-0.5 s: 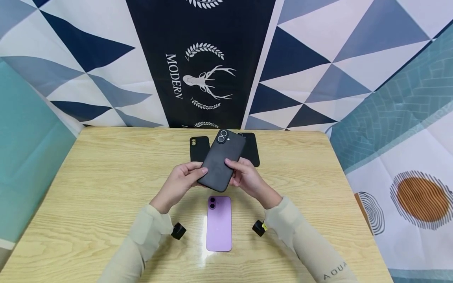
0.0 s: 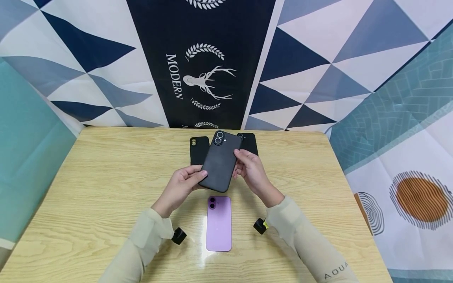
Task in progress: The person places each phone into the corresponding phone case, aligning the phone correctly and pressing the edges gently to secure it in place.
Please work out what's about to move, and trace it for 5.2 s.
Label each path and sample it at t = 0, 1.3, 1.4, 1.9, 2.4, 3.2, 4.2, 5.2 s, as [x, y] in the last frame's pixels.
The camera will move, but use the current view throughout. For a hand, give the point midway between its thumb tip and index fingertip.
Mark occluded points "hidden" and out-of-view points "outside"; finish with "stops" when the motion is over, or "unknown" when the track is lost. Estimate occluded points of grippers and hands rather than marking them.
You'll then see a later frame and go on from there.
phone in black case: [220, 161] [217, 166] [213, 165] [207, 165] [223, 158] [268, 150] stops
left hand: [216, 171] [213, 180] [210, 179] [204, 177] [193, 171] [185, 159] [191, 154] [199, 153]
right hand: [242, 155] [236, 157] [231, 159] [222, 162] [240, 155] [284, 145] stops

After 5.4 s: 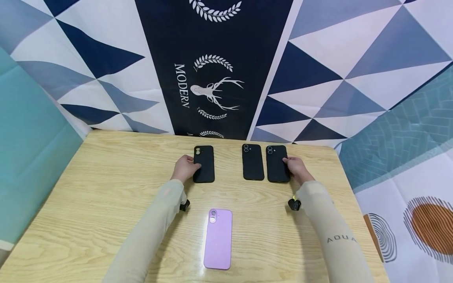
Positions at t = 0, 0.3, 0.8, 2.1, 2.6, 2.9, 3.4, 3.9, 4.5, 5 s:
black phone case: [204, 164] [204, 163] [203, 163] [201, 165] [198, 166] [198, 167] [200, 166] [197, 168] [193, 167] [192, 166]
left hand: [204, 162] [204, 163] [206, 164] [204, 165] [202, 166] [203, 166] [202, 164] [198, 163] [195, 162] [194, 162]
right hand: [292, 158] [292, 160] [291, 161] [286, 161] [250, 188] [237, 205] [231, 216] [231, 221] [232, 222] [233, 218]

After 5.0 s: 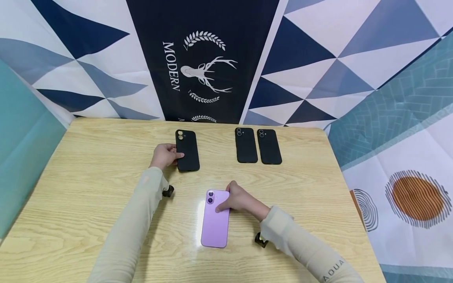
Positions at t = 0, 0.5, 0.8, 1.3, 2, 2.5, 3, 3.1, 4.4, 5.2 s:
black phone case: [188, 150] [187, 150] [186, 150] [187, 150] [187, 149] [190, 153] [196, 159] [197, 160] [207, 170] [211, 171]
purple phone: [216, 219] [215, 218] [215, 218] [213, 217] [218, 214] [221, 199] [220, 188] [220, 187] [223, 177] [224, 176]
left hand: [187, 149] [186, 149] [186, 150] [186, 149] [185, 149] [187, 153] [193, 159] [195, 160] [205, 170] [210, 172]
right hand: [229, 202] [228, 200] [226, 202] [224, 202] [226, 196] [231, 183] [232, 173] [231, 171] [232, 159] [233, 155]

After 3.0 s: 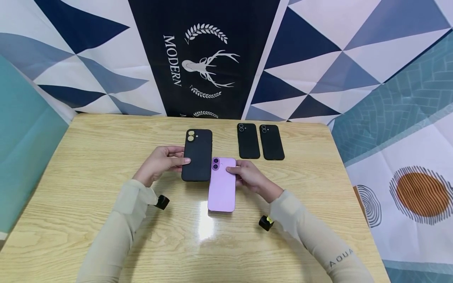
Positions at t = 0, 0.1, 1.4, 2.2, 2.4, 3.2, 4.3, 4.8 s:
black phone case: [197, 155] [199, 156] [209, 166] [213, 167] [214, 167] [215, 168] [215, 172] [215, 174]
purple phone: [222, 184] [222, 183] [225, 174] [226, 172] [227, 172] [217, 169] [215, 172] [215, 174]
left hand: [195, 156] [197, 157] [206, 167] [212, 168] stops
right hand: [234, 169] [233, 168] [234, 155] [235, 151] [236, 149] [239, 146] [235, 150] [233, 151]

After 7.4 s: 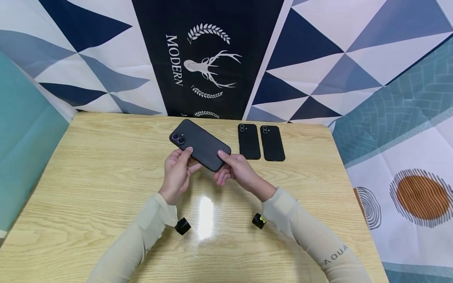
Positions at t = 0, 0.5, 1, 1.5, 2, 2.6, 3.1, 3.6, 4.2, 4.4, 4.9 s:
black phone case: [200, 145] [201, 146] [204, 147] [212, 155] [215, 160] [222, 168] [224, 173] [222, 173] [219, 170] [215, 165] [213, 163]
purple phone: [200, 145] [201, 146] [204, 147] [212, 155] [215, 160] [222, 168] [224, 173] [222, 173] [219, 170] [215, 165] [213, 163]
left hand: [198, 148] [199, 148] [202, 149] [209, 155] [212, 158] [218, 164] [221, 168] [220, 159] [215, 157] [210, 154] [208, 150]
right hand: [223, 163] [227, 155] [231, 156] [227, 153] [229, 148] [234, 145] [233, 142] [235, 142] [231, 158] [230, 183] [231, 190]

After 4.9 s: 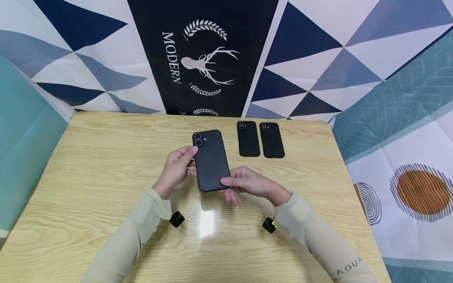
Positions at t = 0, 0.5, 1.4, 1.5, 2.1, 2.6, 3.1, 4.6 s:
black phone case: [211, 160] [212, 158] [213, 155] [213, 155] [211, 155] [210, 155] [213, 149] [211, 141]
purple phone: [211, 160] [212, 158] [213, 155] [213, 155] [211, 155] [210, 155] [213, 149] [211, 141]
left hand: [207, 148] [208, 148] [210, 158] [210, 158] [208, 157] [207, 154] [200, 153] [179, 150]
right hand: [229, 188] [220, 171] [228, 156] [229, 154] [228, 152] [227, 151] [230, 146] [227, 137]

